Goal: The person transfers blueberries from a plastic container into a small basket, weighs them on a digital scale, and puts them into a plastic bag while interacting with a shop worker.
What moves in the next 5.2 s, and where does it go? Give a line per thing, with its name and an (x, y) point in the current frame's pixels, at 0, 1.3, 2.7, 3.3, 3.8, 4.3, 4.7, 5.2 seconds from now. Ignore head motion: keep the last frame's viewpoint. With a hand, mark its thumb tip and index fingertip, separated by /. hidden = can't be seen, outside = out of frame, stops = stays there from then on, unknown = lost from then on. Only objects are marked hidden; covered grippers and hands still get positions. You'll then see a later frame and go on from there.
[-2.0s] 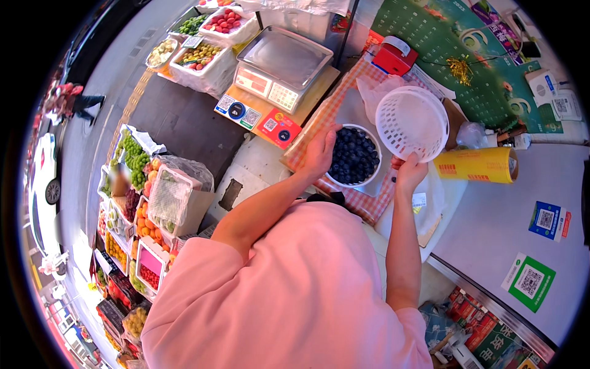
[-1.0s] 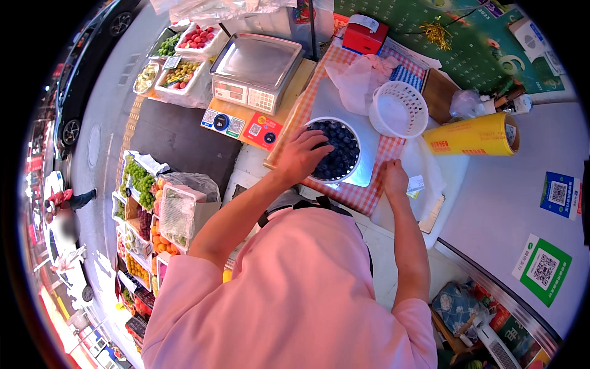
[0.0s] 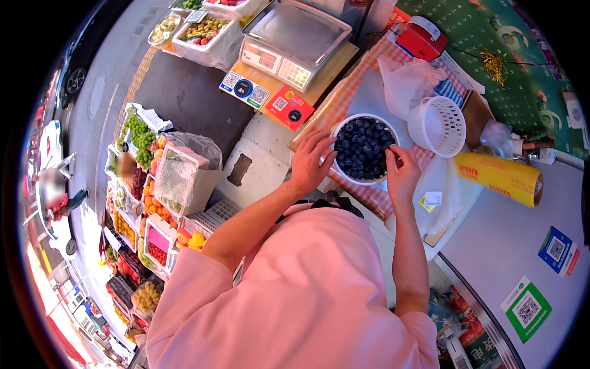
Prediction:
left hand: (334, 153)/(335, 139) (258, 214)/(253, 212) (282, 214)/(280, 209) (344, 153)/(341, 145) (347, 148)/(342, 140) (330, 163)/(328, 156) (343, 152)/(345, 144) (362, 168)/(359, 158)
right hand: (388, 153)/(391, 148) (400, 160)/(398, 156) (395, 152)/(396, 145) (373, 150)/(375, 141) (371, 134)/(373, 127) (390, 157)/(392, 151) (383, 160)/(386, 153) (364, 170)/(368, 155)

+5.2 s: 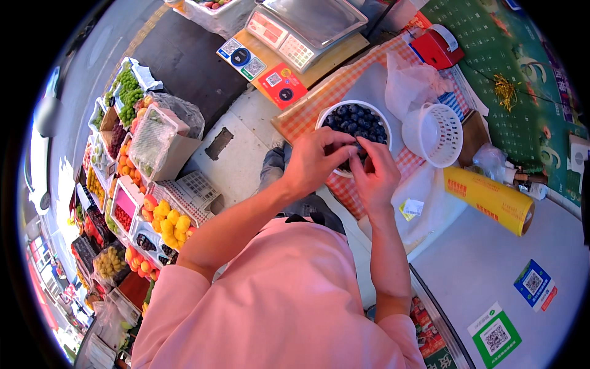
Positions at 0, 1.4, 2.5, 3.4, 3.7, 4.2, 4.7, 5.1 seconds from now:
white translucent mesh sheet: (410, 86) (410, 86) (410, 86) (410, 86) (410, 86) (410, 86) (410, 86) (423, 84)
left hand: (350, 152)/(350, 141) (322, 152)/(321, 141) (326, 154)/(325, 148) (339, 147)/(337, 143) (341, 151)/(340, 149) (329, 130)/(327, 122) (333, 125)/(332, 114) (323, 126)/(321, 119)
right hand: (352, 155)/(360, 139) (367, 158)/(375, 151) (384, 156)/(387, 151) (356, 162)/(364, 150) (345, 165)/(352, 153) (377, 156)/(383, 148) (399, 135)/(404, 131) (399, 88)/(406, 89)

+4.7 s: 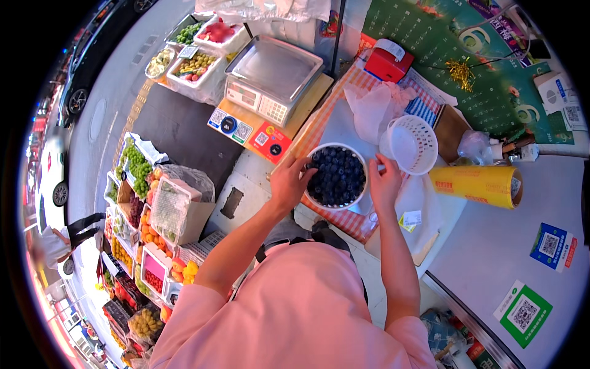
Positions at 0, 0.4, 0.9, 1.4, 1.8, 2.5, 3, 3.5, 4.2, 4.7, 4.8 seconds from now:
white translucent mesh sheet: (371, 110) (385, 103) (387, 108) (382, 164) (383, 210) (316, 243) (286, 297) (257, 329) (210, 311) (207, 306) (214, 305)
left hand: (312, 170)/(308, 161) (304, 174)/(301, 168) (314, 155)/(310, 154) (290, 190)/(281, 154) (307, 185)/(330, 160) (315, 218)/(322, 147) (282, 302)/(284, 302) (264, 335)/(265, 333) (199, 334)/(195, 326) (221, 341)/(213, 333) (221, 342)/(214, 334)
right hand: (371, 161)/(376, 155) (366, 115)/(373, 114) (397, 50)/(397, 51) (463, 91)/(414, 69) (471, 171)/(461, 139) (362, 284)/(348, 287) (321, 322)/(310, 323) (305, 316)/(290, 303) (216, 260)/(209, 245) (209, 253)/(198, 239) (210, 247)/(199, 232)

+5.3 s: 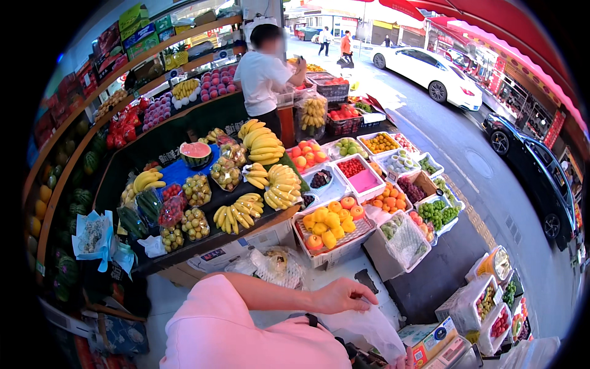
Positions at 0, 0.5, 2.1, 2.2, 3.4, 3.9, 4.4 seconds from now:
white translucent mesh sheet: (369, 327) (362, 327) (372, 313) (374, 313) (413, 310) (420, 318) (425, 311)
left hand: (367, 308)/(375, 303) (358, 301)/(367, 296) (387, 274)/(391, 270) (391, 272)/(394, 268) (433, 240)/(425, 251) (419, 260)/(414, 264) (410, 264)/(405, 270)
right hand: (401, 359)/(411, 350) (407, 358)/(413, 352) (421, 321)/(426, 319) (425, 321)/(429, 319) (463, 327)/(465, 322) (470, 317)/(467, 316) (475, 315)/(467, 317)

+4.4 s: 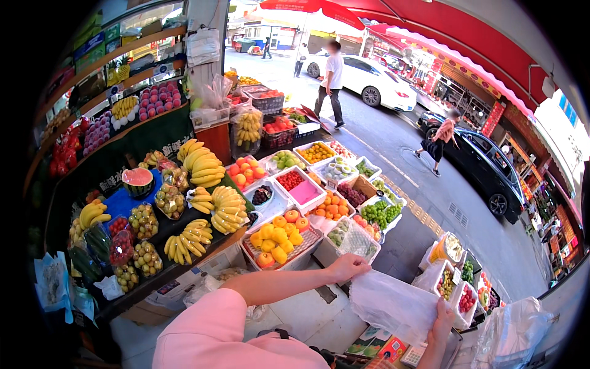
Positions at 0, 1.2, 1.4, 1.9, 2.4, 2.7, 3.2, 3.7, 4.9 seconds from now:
white translucent mesh sheet: (394, 306) (414, 335) (408, 334) (404, 319) (378, 293) (370, 287) (342, 301) (348, 295) (344, 269)
left hand: (370, 267)/(366, 273) (390, 295)/(388, 300) (388, 293)/(386, 295) (384, 278)/(381, 278) (388, 274)/(391, 264) (384, 273)/(389, 268) (364, 267)/(370, 262) (356, 275)/(364, 273) (361, 253)/(365, 243)
right hand: (442, 299)/(435, 302) (465, 327)/(455, 335) (462, 328)/(453, 338) (452, 318)/(448, 321) (410, 321)/(426, 311) (382, 309)/(390, 301) (378, 297)/(385, 290) (444, 187)/(458, 151) (386, 308)/(382, 305)

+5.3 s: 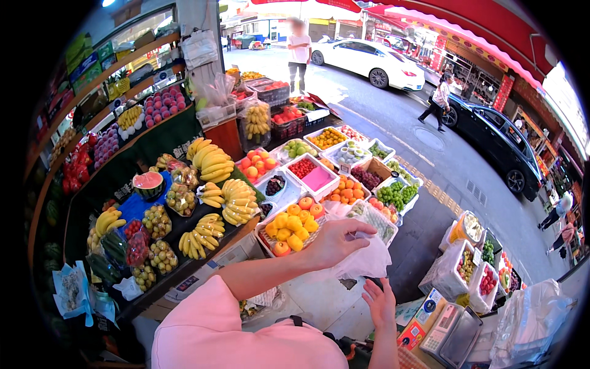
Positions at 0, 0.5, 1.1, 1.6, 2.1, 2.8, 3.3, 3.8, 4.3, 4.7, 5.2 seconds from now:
white translucent mesh sheet: (358, 256) (359, 255) (376, 266) (408, 282) (433, 325) outside outside outside stops
left hand: (367, 243)/(372, 231) (358, 235)/(362, 223) (359, 220)/(361, 216) (392, 246)/(396, 240) (424, 294)/(425, 293) (454, 357)/(452, 354) (430, 358)/(427, 352) outside outside outside outside
right hand: (389, 283)/(379, 277) (390, 276)/(387, 268) (424, 280)/(427, 274) (452, 294)/(455, 289) (466, 346)/(476, 338) outside outside outside outside outside outside

